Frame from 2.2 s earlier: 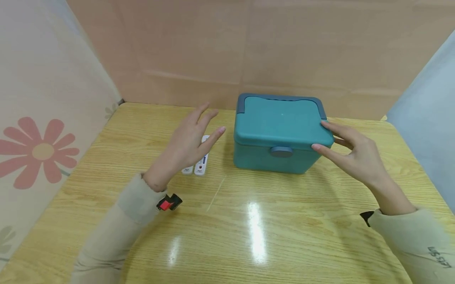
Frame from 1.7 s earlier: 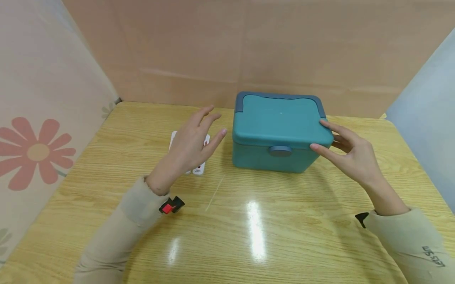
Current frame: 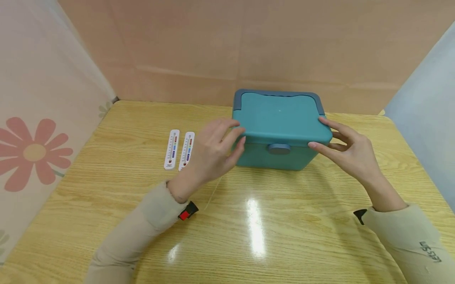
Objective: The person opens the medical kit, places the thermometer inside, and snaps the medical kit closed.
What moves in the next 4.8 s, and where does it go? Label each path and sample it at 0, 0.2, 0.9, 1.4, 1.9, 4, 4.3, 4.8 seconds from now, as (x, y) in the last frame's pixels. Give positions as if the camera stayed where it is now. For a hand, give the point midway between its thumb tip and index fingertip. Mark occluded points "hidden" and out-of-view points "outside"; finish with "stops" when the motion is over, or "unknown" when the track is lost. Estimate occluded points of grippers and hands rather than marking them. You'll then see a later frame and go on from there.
left hand: (247, 135) (252, 138) (271, 152) (281, 155) (289, 155) (291, 150) (294, 152) (293, 157)

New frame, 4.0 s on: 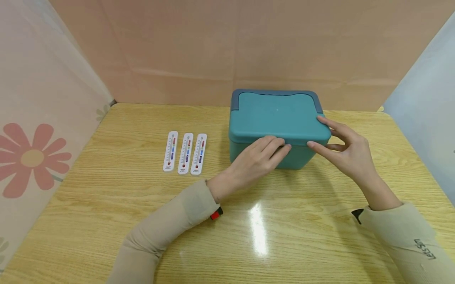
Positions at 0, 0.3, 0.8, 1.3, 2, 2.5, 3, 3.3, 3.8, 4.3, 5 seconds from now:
left hand: (289, 149) (292, 151) (291, 156) (288, 162) (286, 164) (285, 164) (283, 160) (279, 150) (263, 132) (251, 126) (247, 124)

